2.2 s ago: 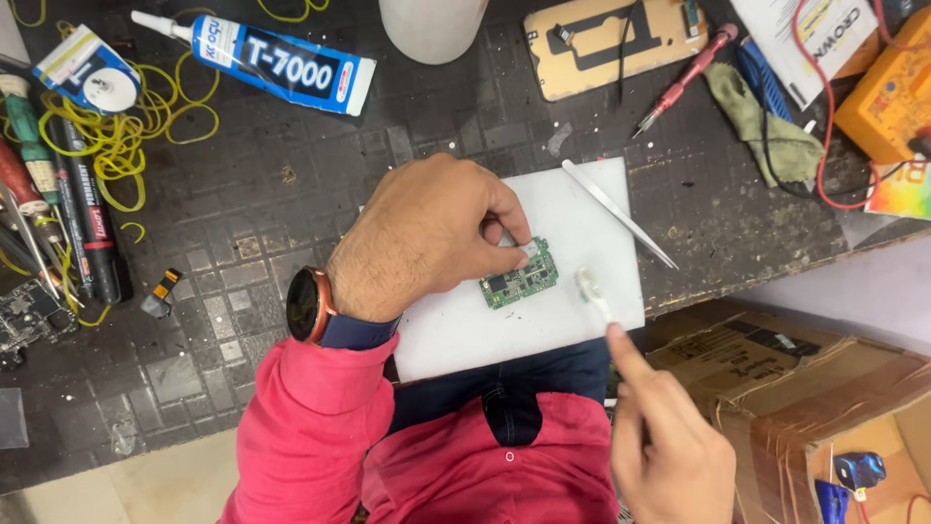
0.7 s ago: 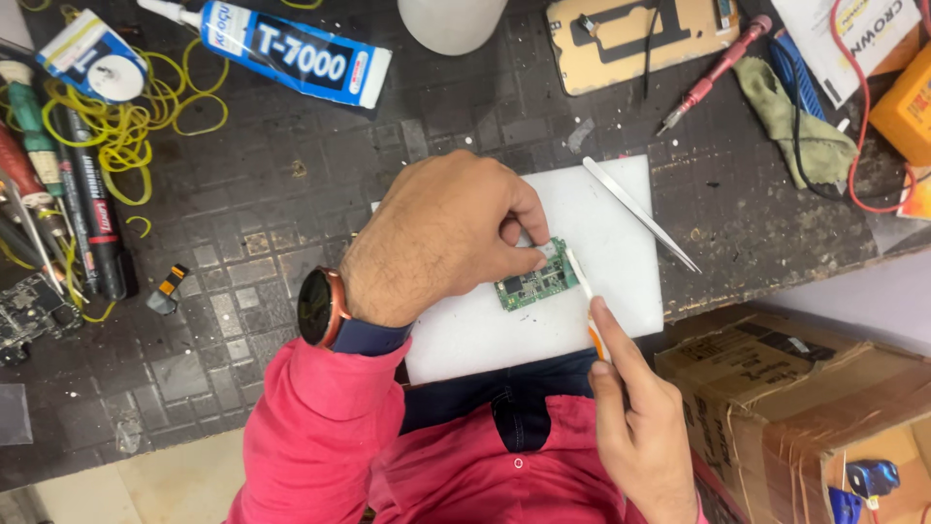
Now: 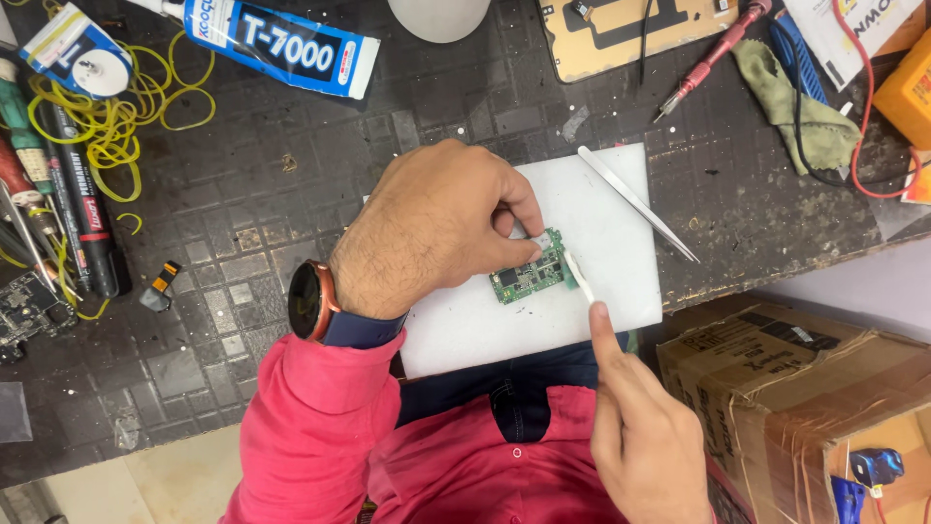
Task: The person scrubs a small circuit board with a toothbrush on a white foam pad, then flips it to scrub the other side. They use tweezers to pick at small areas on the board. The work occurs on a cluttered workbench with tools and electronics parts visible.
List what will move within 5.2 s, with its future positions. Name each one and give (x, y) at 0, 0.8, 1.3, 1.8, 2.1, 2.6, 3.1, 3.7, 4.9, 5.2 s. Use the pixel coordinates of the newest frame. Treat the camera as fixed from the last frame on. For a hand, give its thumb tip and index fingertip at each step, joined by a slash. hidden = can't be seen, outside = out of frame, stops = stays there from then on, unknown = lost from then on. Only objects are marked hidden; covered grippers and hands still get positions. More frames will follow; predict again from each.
white and orange toothbrush: (592, 301) (592, 306) (589, 305) (588, 298) (584, 291) (615, 300) (580, 291) (587, 308) (588, 303) (583, 287)
right hand: (610, 390)/(601, 313) (611, 393)/(595, 316) (606, 386)/(594, 305) (605, 390)/(597, 311) (602, 384)/(594, 308) (617, 367)/(626, 304) (596, 360)/(587, 302) (600, 372)/(595, 311) (607, 375)/(600, 311) (603, 366)/(596, 304)

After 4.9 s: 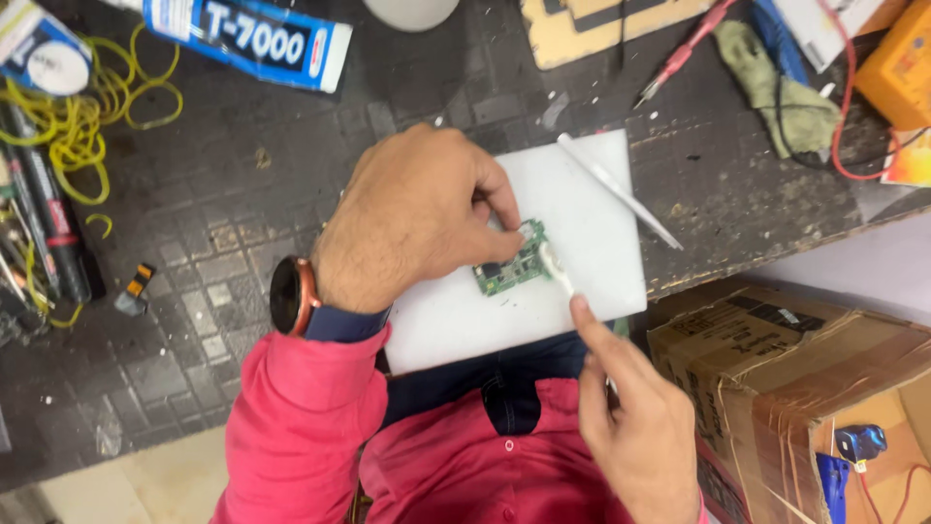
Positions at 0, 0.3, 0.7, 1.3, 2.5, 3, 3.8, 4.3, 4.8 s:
white and orange toothbrush: (573, 295) (568, 280) (565, 283) (562, 312) (553, 311) (548, 315) (542, 318) (555, 313) (556, 313)
right hand: (594, 367)/(585, 304) (590, 358)/(582, 297) (586, 360)/(578, 300) (578, 377)/(566, 313) (574, 375)/(556, 316) (574, 379)/(553, 320) (566, 375)/(555, 321) (572, 370)/(567, 319) (575, 371)/(569, 320)

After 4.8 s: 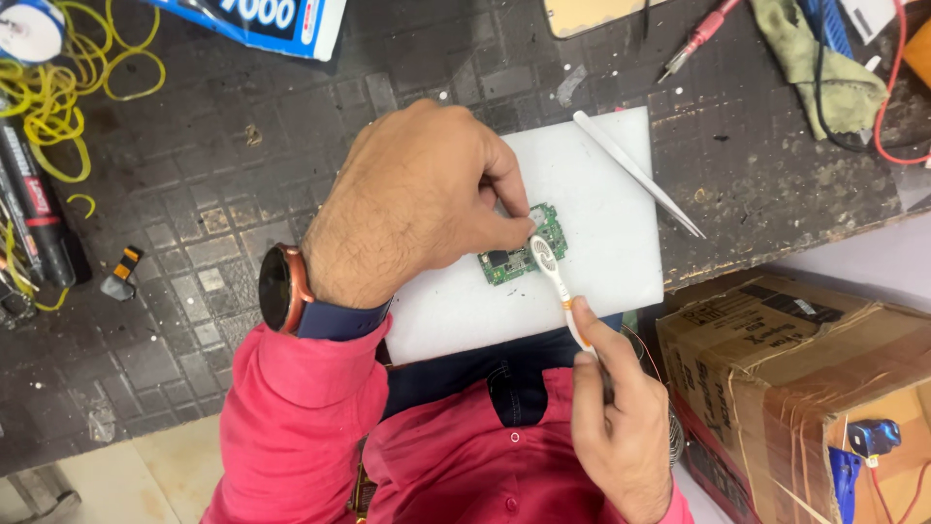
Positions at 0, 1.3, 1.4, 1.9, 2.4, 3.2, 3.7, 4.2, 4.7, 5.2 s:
white and orange toothbrush: (567, 303) (549, 311) (527, 322) (525, 312) (526, 322) (526, 306) (530, 318) (535, 324) (531, 329) (524, 312)
right hand: (585, 364)/(581, 310) (567, 366)/(562, 315) (554, 369)/(547, 322) (552, 371)/(542, 318) (557, 375)/(547, 327) (558, 367)/(547, 321) (560, 368)/(547, 314) (564, 373)/(554, 325) (560, 375)/(548, 324) (557, 378)/(544, 321)

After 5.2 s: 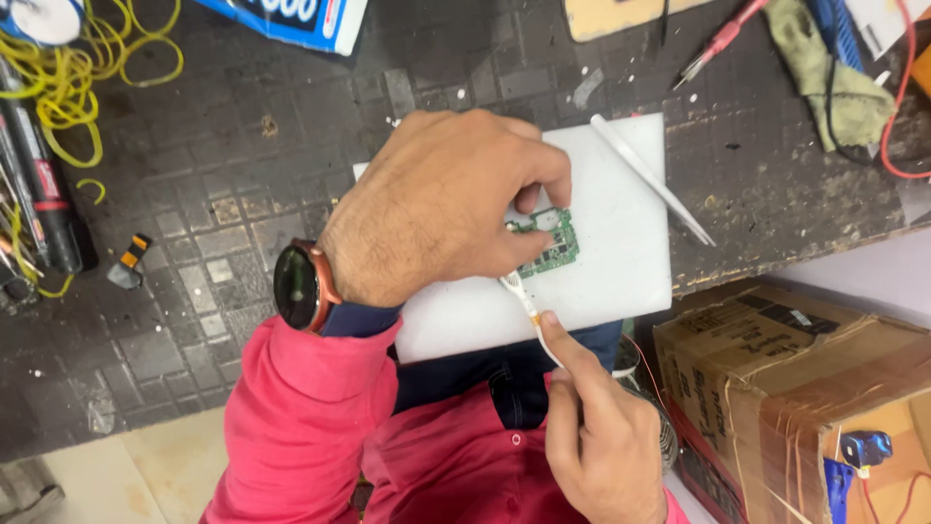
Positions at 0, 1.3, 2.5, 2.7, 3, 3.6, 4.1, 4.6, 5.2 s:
white and orange toothbrush: (535, 316) (529, 316) (537, 320) (535, 313) (539, 315) (540, 303) (600, 286) (606, 269) (615, 288)
left hand: (543, 235)/(549, 203) (538, 233)/(567, 206) (535, 231)/(567, 203) (538, 231)/(569, 202) (541, 230)/(569, 203) (539, 230)/(565, 198) (538, 225)/(565, 189) (546, 231)/(555, 196) (546, 237)/(540, 220)
right hand: (566, 382)/(556, 325) (562, 381)/(550, 329) (565, 374)/(556, 320) (566, 373)/(555, 318) (567, 373)/(560, 319) (567, 369)/(558, 313) (621, 349)/(618, 292) (630, 337)/(628, 276) (636, 350)/(638, 296)

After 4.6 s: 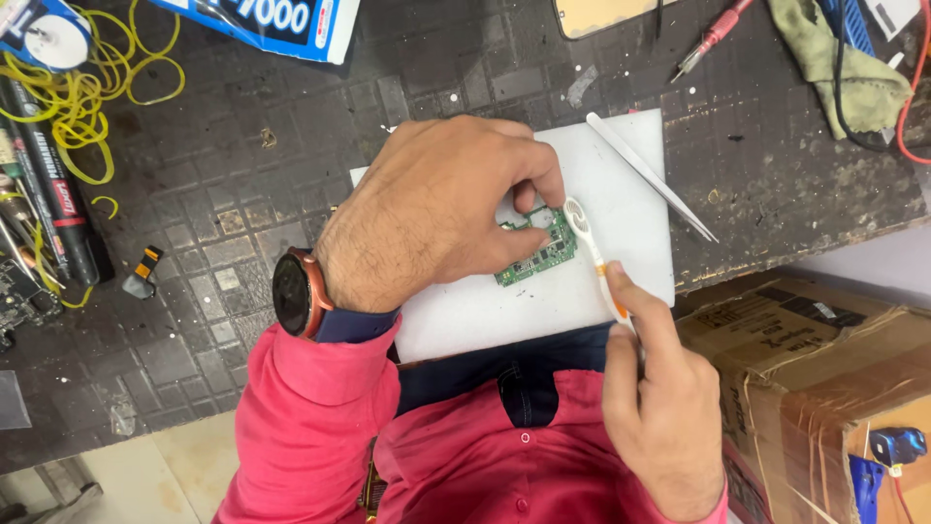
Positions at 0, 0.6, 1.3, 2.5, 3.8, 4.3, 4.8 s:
white and orange toothbrush: (601, 269) (610, 288) (725, 190) (624, 307) (545, 302) (532, 305) (534, 307)
silver metal tweezers: (652, 178) (652, 178) (659, 181) (693, 148) stops
left hand: (532, 235)/(539, 200) (533, 241)/(525, 225) (536, 245)/(528, 228) (530, 242)/(523, 221) (517, 224)/(536, 191) (520, 220)/(532, 183) (515, 217)/(529, 188)
right hand: (626, 338)/(623, 276) (634, 351)/(634, 296) (701, 229)/(717, 219) (630, 357)/(647, 310) (577, 373)/(560, 296) (580, 384)/(544, 306) (583, 385)/(545, 305)

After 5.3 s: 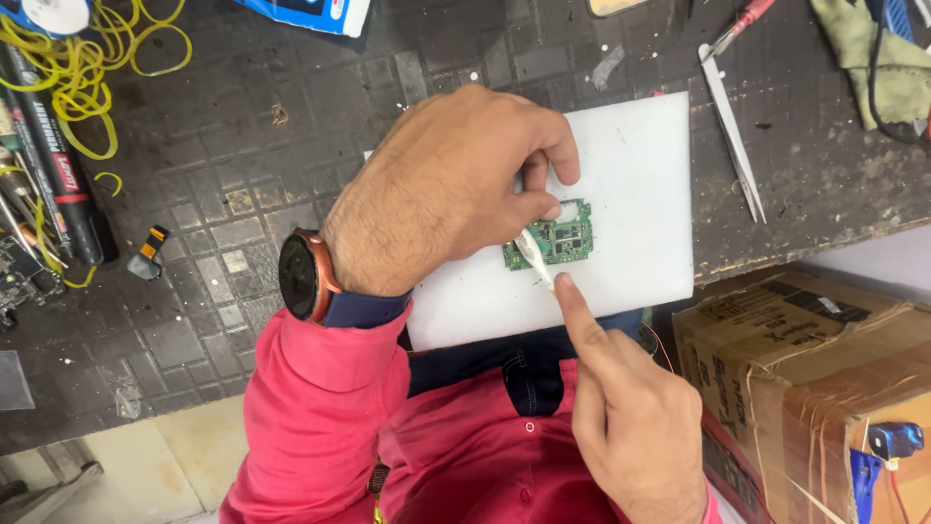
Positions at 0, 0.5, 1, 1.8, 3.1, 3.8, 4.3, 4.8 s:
white and orange toothbrush: (551, 282) (555, 305) (551, 288) (590, 328) (622, 320) (625, 187) (615, 204) (628, 227)
left hand: (542, 208)/(553, 173) (540, 204)/(554, 171) (542, 209)/(551, 177) (544, 206)/(550, 175) (543, 208)/(551, 179) (527, 201)/(556, 191) (538, 233)/(544, 202) (532, 259)/(535, 211)
right hand: (594, 371)/(568, 291) (597, 375)/(567, 290) (590, 375)/(567, 290) (629, 399)/(608, 326) (643, 373)/(644, 307) (576, 265)/(616, 178) (568, 264)/(603, 201) (572, 259)/(623, 219)

